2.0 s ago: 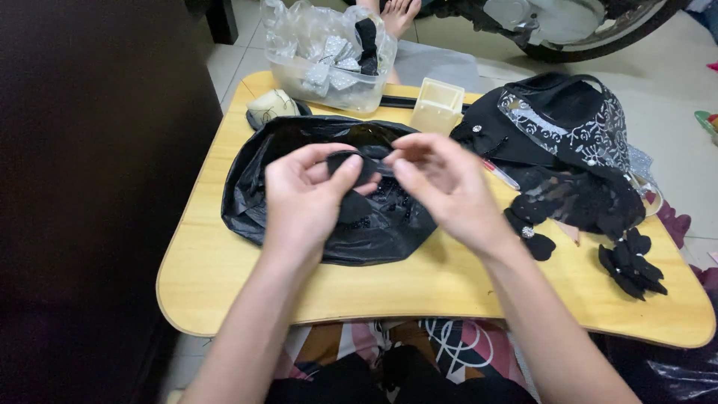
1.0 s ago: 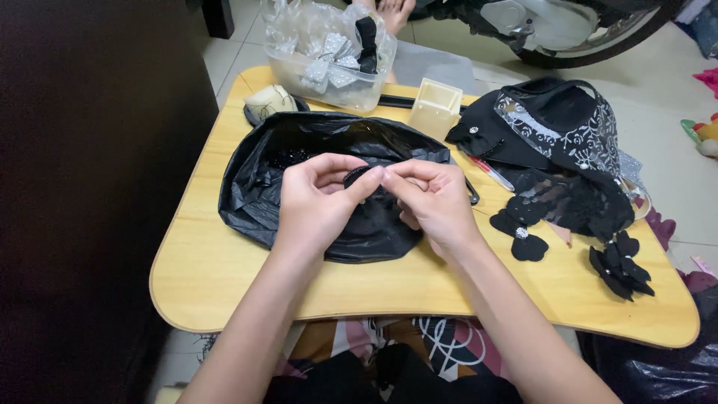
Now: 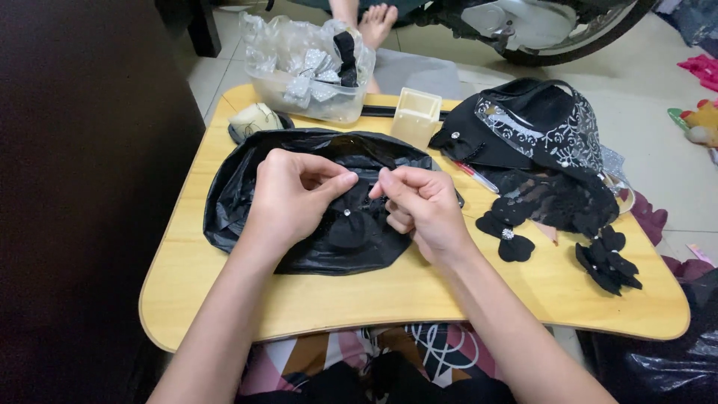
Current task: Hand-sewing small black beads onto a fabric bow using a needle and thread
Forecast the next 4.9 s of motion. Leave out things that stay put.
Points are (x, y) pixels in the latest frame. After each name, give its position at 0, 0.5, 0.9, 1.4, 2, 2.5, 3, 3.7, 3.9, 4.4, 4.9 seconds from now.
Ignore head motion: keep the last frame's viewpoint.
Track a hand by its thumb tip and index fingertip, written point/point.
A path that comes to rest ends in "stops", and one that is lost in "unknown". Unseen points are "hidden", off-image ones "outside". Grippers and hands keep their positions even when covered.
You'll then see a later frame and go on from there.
black fabric bow with rhinestone: (347, 211) (325, 207) (308, 209) (322, 212) (293, 210) (337, 219) (354, 221) (365, 211) (366, 211) (360, 218) (255, 197)
sewing needle with thread: (371, 185) (356, 183) (362, 183) (379, 177) (370, 177) (423, 149) hidden hidden hidden (377, 183) (411, 164)
left hand: (347, 182)/(345, 179) (324, 179)/(324, 176) (310, 182)/(311, 175) (316, 186)/(317, 182) (290, 180)/(291, 177) (338, 190)/(340, 188) (357, 188)/(361, 186) (351, 185)/(355, 183) (351, 191)/(356, 185) (367, 190)/(369, 182) (263, 167)/(268, 162)
right hand: (381, 174)/(372, 192) (368, 184)/(374, 191) (372, 177)/(380, 195) (390, 170)/(396, 193) (378, 172)/(387, 190) (430, 153)/(423, 150) (371, 181)/(367, 201) (388, 177)/(385, 188) (389, 178)/(386, 191) (380, 182)/(379, 196) (413, 167)/(413, 184)

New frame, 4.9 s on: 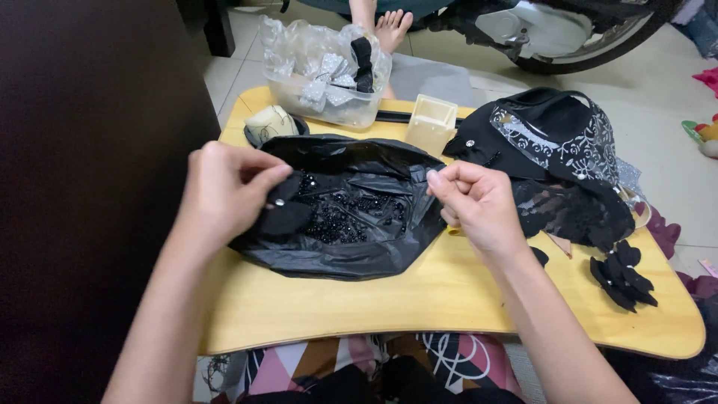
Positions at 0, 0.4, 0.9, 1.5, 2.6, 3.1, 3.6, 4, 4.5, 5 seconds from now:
black fabric bow with rhinestone: (279, 203) (238, 204) (244, 211) (266, 204) stops
sewing needle with thread: (427, 172) (453, 162) (448, 164) (387, 178) (403, 177) (382, 194) (405, 172) (368, 177) (396, 183) (368, 214)
left hand: (280, 171)/(285, 167) (234, 176)/(238, 171) (249, 192)/(253, 185) (336, 191)/(341, 191) (375, 218)/(374, 206) (342, 194)/(343, 200) (338, 209)/(354, 222) (376, 217)/(364, 162) (340, 209)/(351, 205) (337, 210)/(354, 213)
right hand: (429, 175)/(429, 192) (453, 168)/(450, 182) (465, 158)/(455, 175) (394, 182)/(392, 195) (407, 187)/(397, 189) (389, 202)/(386, 197) (408, 179)/(406, 182) (371, 180)/(369, 180) (400, 187)/(398, 186) (386, 224)/(381, 222)

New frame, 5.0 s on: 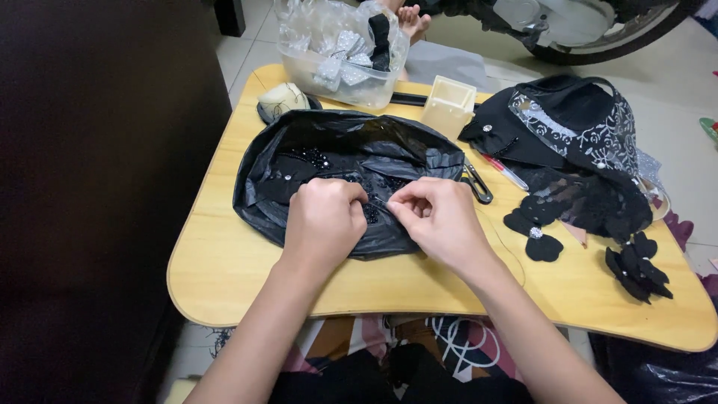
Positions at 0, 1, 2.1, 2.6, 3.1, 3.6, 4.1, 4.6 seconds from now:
right hand: (398, 212)/(393, 210) (402, 217)/(395, 216) (396, 212)/(389, 209) (394, 211)/(390, 211) (385, 203)/(369, 195) (392, 202)/(385, 202) (390, 204)/(383, 204) (384, 200)/(373, 188)

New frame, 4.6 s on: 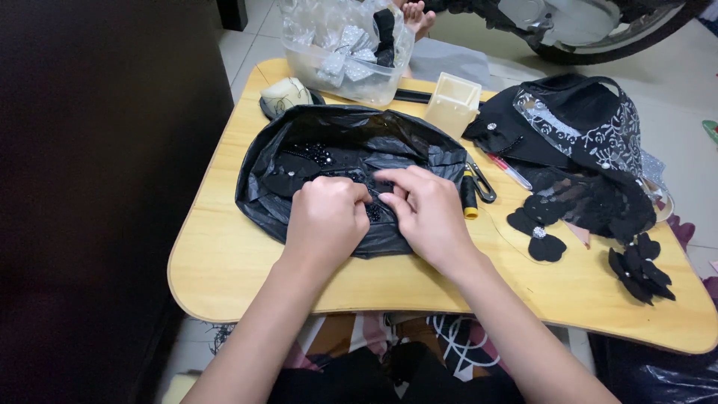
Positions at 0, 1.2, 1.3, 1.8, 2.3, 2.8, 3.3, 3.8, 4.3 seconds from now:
sewing needle with thread: (376, 193) (385, 187) (383, 187) (381, 187) (380, 188) (379, 186) (394, 169) (400, 161) (396, 161)
left hand: (353, 193)/(369, 198) (351, 196)/(367, 201) (351, 195)/(367, 202) (350, 195)/(366, 202) (350, 195)/(367, 202) (350, 194)/(366, 205) (352, 183)/(366, 175) (395, 158)/(402, 153) (391, 154)/(395, 152)
right hand: (386, 196)/(376, 184) (397, 191)/(390, 191) (394, 190)/(389, 189) (393, 191)/(386, 192) (391, 193)/(385, 194) (388, 190)/(381, 185) (404, 176)/(401, 171) (402, 160)/(394, 161) (398, 164)/(392, 155)

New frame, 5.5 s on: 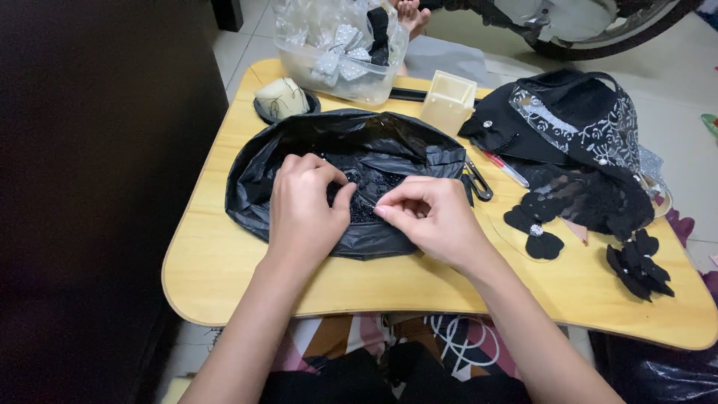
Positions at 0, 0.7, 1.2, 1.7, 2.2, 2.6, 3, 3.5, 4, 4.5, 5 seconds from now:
black fabric bow with rhinestone: (261, 191) (261, 191) (261, 191) (261, 191) (261, 191) (290, 194) (313, 197) (343, 201) (369, 215) (394, 215) (391, 220)
sewing needle with thread: (369, 205) (367, 208) (364, 203) (388, 174) (386, 170) (474, 145) (438, 148) (354, 184) (377, 171) (389, 175) (389, 180)
left hand: (348, 188)/(342, 186) (347, 193)/(341, 187) (343, 188)/(341, 187) (372, 167)/(379, 166) (389, 188)/(390, 189) (318, 166)/(314, 174) (341, 173)/(339, 185) (343, 183)/(343, 195) (365, 184)/(369, 197) (371, 191)/(379, 190) (375, 193)/(383, 190)
right hand: (384, 213)/(378, 210) (382, 216)/(376, 214) (380, 211)/(374, 208) (398, 173)/(396, 172) (394, 173)/(395, 169) (482, 138)/(476, 147) (449, 153)/(444, 150) (360, 189)/(349, 200) (382, 166)/(373, 168) (397, 176)/(393, 175) (395, 186)/(391, 178)

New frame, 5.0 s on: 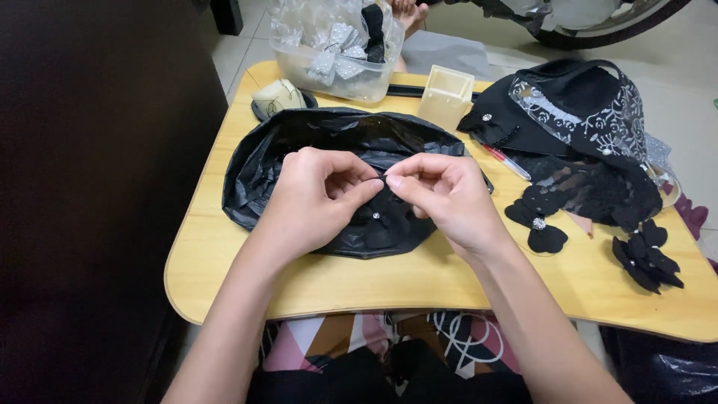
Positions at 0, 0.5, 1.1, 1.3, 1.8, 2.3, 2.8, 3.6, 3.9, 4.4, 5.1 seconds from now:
black fabric bow with rhinestone: (376, 215) (376, 215) (366, 217) (341, 214) (253, 193) (262, 200) (349, 193) (355, 196) (354, 197) (357, 196) (351, 200)
sewing needle with thread: (383, 176) (382, 177) (379, 179) (391, 172) (426, 156) (465, 136) (364, 161) (363, 174) (363, 174) (365, 174) (359, 173)
left hand: (369, 189)/(376, 187) (369, 188)/(377, 185) (358, 189)/(368, 185) (335, 182)/(343, 180) (237, 165)/(242, 160) (242, 171)/(249, 165) (340, 165)/(345, 165) (345, 167)/(354, 168) stops
right hand: (389, 182)/(385, 174) (387, 184)/(386, 173) (385, 183)/(385, 173) (397, 177)/(396, 170) (435, 159)/(431, 151) (477, 132)/(472, 138) (373, 178)/(367, 179) (376, 187)/(369, 193) (376, 187)/(369, 193) (376, 185)/(369, 191) (364, 181)/(354, 186)

